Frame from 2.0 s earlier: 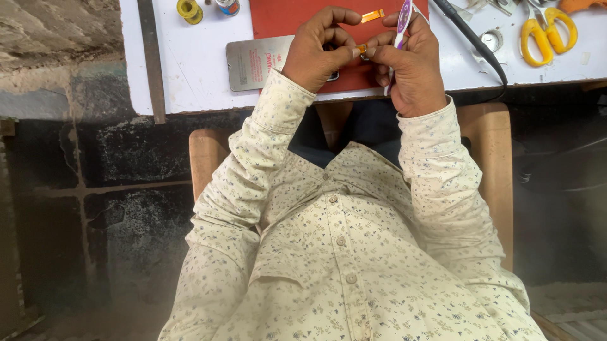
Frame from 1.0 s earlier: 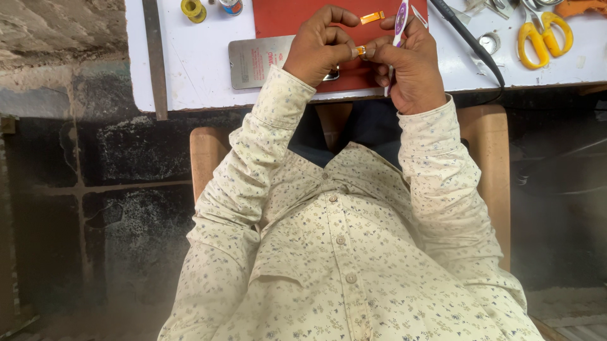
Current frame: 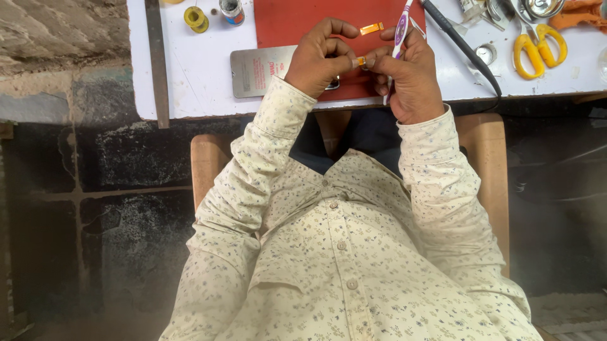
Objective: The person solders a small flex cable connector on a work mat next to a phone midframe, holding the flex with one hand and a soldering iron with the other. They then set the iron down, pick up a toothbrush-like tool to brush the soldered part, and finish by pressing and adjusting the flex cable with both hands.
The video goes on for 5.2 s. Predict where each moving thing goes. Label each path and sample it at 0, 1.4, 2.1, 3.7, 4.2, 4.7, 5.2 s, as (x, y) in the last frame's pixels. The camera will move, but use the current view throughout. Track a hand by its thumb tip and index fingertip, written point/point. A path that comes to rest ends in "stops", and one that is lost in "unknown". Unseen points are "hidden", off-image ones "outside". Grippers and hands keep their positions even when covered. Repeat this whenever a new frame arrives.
orange flex cable: (359, 62) (356, 60) (353, 48) (356, 64) (356, 66) stops
purple and white toothbrush: (401, 29) (396, 23) (391, 15) hidden outside stops
small round metal disc: (365, 65) hidden (366, 61) outside stops
left hand: (353, 61)/(353, 33) (352, 59)/(350, 32) (349, 55)/(344, 29) (356, 70)/(353, 60) (352, 71)/(349, 68) (348, 84)/(351, 68) (350, 86)/(354, 67)
right hand: (374, 62)/(387, 34) (366, 60)/(379, 34) (368, 66)/(386, 42) outside (471, 110)/(474, 107) (427, 39)/(430, 32) (419, 31)/(421, 26)

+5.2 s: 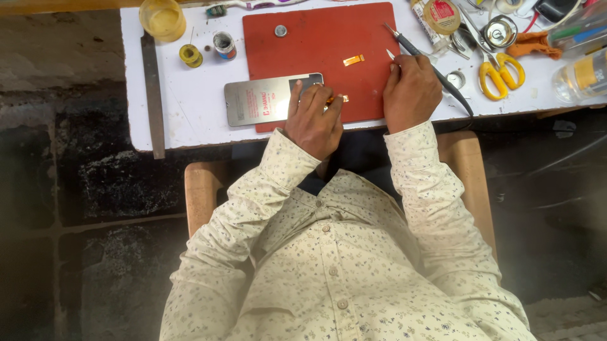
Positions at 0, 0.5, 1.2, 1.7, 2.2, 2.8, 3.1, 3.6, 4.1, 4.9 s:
thin steel scalpel blade: (393, 57) (393, 56) (391, 54) (389, 55) (382, 81) (373, 116) (368, 114) (351, 106) stops
right hand: (395, 65)/(397, 61) (401, 63)/(402, 58) (398, 58)/(402, 60) (398, 57)/(401, 62) (403, 57)/(409, 57) (377, 123)/(382, 120) (372, 118)/(373, 111) (357, 112)/(356, 105) (356, 113)/(357, 109) (352, 112)/(352, 112)

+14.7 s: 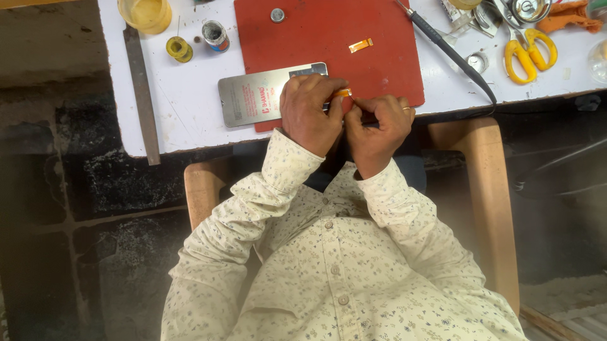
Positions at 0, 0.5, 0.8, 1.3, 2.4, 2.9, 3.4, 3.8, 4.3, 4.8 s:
orange flex cable: (342, 93) (343, 93) (343, 93) (343, 93) (333, 78) (326, 71) (329, 74) (346, 92) (341, 94) (339, 90)
thin steel scalpel blade: (354, 99) (354, 99) (354, 100) (355, 100) (363, 100) (337, 74) (342, 75) (370, 105) (366, 103) (359, 101)
left hand: (339, 96)/(344, 85) (339, 96)/(343, 85) (340, 96)/(344, 86) (340, 97)/(344, 86) (328, 86)/(330, 73) (323, 74)/(325, 73) (325, 80)/(324, 63) (345, 92)/(345, 87) (338, 97)/(339, 93) (337, 96)/(336, 86)
right hand: (358, 106)/(359, 105) (358, 106)/(359, 106) (359, 106)/(360, 107) (359, 106)/(360, 106) (366, 108)/(369, 100) (347, 79)/(349, 75) (353, 80)/(354, 77) (376, 110)/(378, 106) (373, 109)/(372, 102) (365, 109)/(365, 102)

